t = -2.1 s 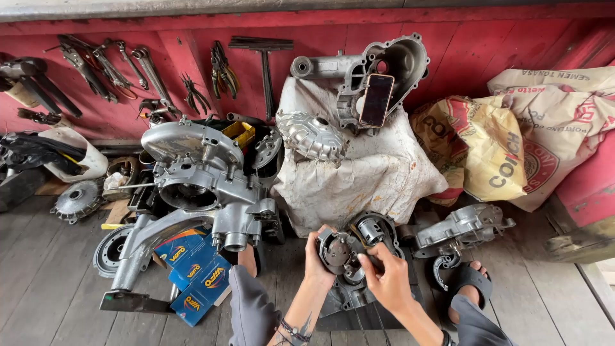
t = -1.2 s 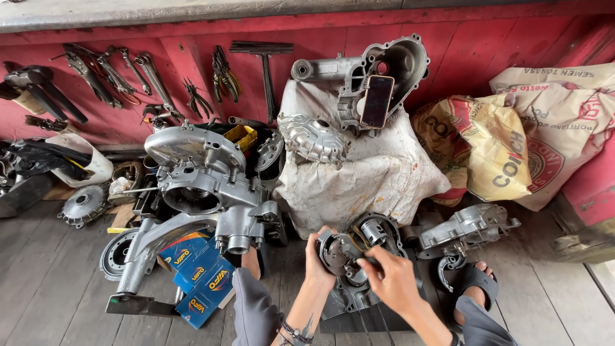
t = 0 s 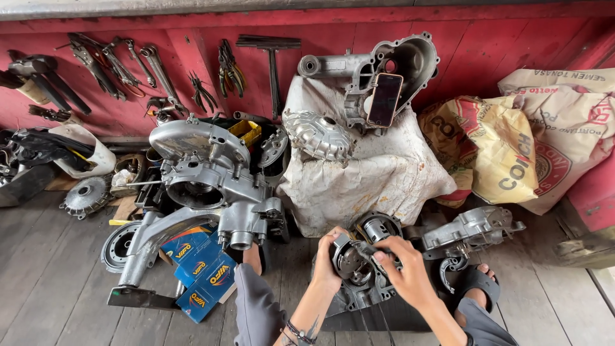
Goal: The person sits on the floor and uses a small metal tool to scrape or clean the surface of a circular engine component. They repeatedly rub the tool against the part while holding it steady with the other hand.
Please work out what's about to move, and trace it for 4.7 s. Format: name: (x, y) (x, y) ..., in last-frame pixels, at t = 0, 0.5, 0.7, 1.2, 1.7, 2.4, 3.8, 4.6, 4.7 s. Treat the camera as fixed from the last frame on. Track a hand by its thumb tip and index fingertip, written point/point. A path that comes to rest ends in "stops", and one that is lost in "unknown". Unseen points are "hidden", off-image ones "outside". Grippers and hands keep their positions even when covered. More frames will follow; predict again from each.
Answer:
slim metal scraping tool: (376, 255) (377, 268) (380, 258) (371, 273) (379, 262) (371, 271) (371, 270) (370, 268) (378, 259)
right hand: (375, 255)/(372, 251) (360, 276)/(365, 264) (370, 264)/(378, 257) (358, 282)/(365, 272) (370, 271)/(376, 259) (359, 282)/(365, 269) (358, 279)/(365, 269) (361, 277)/(366, 267) (370, 264)/(377, 258)

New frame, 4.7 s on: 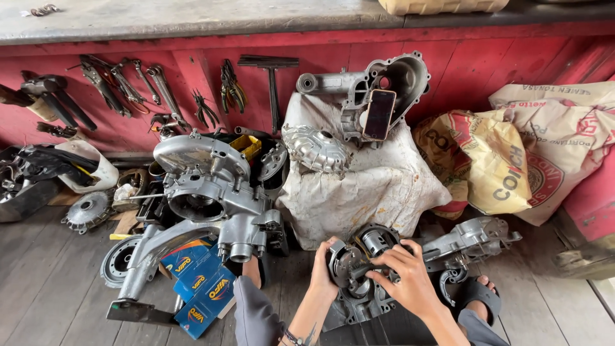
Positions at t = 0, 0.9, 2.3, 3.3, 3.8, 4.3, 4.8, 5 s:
round metal engine plate: (345, 262) (344, 263) (332, 258) (328, 255) (327, 255) (324, 252) stops
slim metal scraping tool: (375, 268) (369, 276) (371, 279) (374, 273) (369, 278) (365, 283) (370, 280) (378, 270)
left hand: (334, 243)/(335, 249) (333, 244)/(335, 249) (320, 238)/(325, 242) (314, 238)/(322, 241) (315, 237)/(322, 239) (310, 238)/(317, 241) stops
right hand: (367, 274)/(374, 267) (359, 283)/(366, 275) (358, 282)/(368, 281) (362, 273)/(375, 275) (358, 279)/(369, 280) (354, 287)/(364, 286) (359, 281)/(364, 283) (368, 271)/(374, 274)

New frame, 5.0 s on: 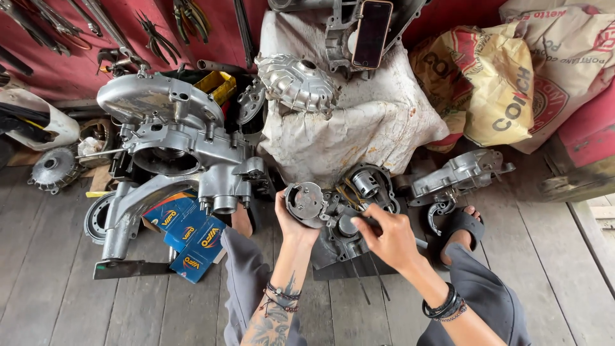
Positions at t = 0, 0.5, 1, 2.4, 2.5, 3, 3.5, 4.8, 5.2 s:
round metal engine plate: (307, 203) (305, 204) (305, 203) (323, 203) (324, 203) (324, 206) (321, 205) (325, 207) (329, 211)
slim metal scraping tool: (367, 219) (356, 229) (368, 220) (367, 220) (366, 217) (369, 213) (368, 222) (360, 227) (358, 234)
left hand: (289, 190)/(297, 196) (288, 191)/(298, 197) (285, 191)/(296, 196) (311, 183)/(330, 191) (311, 184)/(329, 192) (312, 186)/(326, 195) (307, 184)/(321, 192) (314, 189)/(312, 187) (319, 193)/(316, 192)
right hand: (357, 221)/(363, 224) (348, 231)/(355, 234) (358, 218)/(365, 222) (356, 224)/(359, 214) (357, 222)/(361, 212) (360, 217)/(363, 210) (354, 223)/(359, 217) (349, 226)/(360, 230) (345, 234)/(357, 237)

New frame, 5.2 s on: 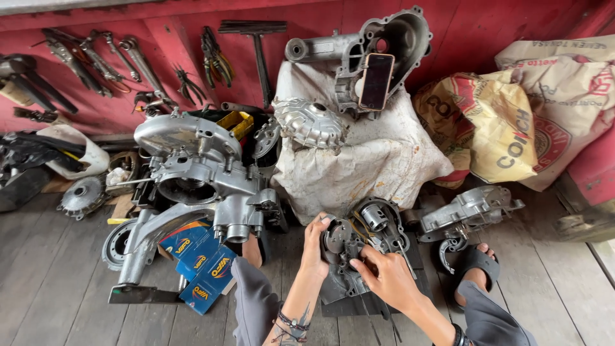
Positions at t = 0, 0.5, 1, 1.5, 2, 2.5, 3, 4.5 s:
round metal engine plate: (338, 239) (341, 239) (340, 240) (334, 235) (337, 237) (342, 243) (347, 248) (346, 247)
slim metal scraping tool: (366, 263) (368, 259) (370, 255) (377, 246) (377, 249) (382, 246) (383, 244) (370, 263)
left hand: (329, 221)/(326, 221) (334, 220)/(328, 227) (331, 222)/(328, 218) (324, 216)/(332, 218) (328, 215)/(342, 224) (337, 223)/(345, 230) (340, 222)/(347, 224) (337, 223)/(353, 228)
right hand: (353, 262)/(365, 266) (355, 260)/(359, 261) (360, 254)/(367, 261) (365, 247)/(373, 247) (365, 247)/(367, 247) (369, 245)/(377, 248) (373, 242)/(379, 244) (357, 263)/(364, 261)

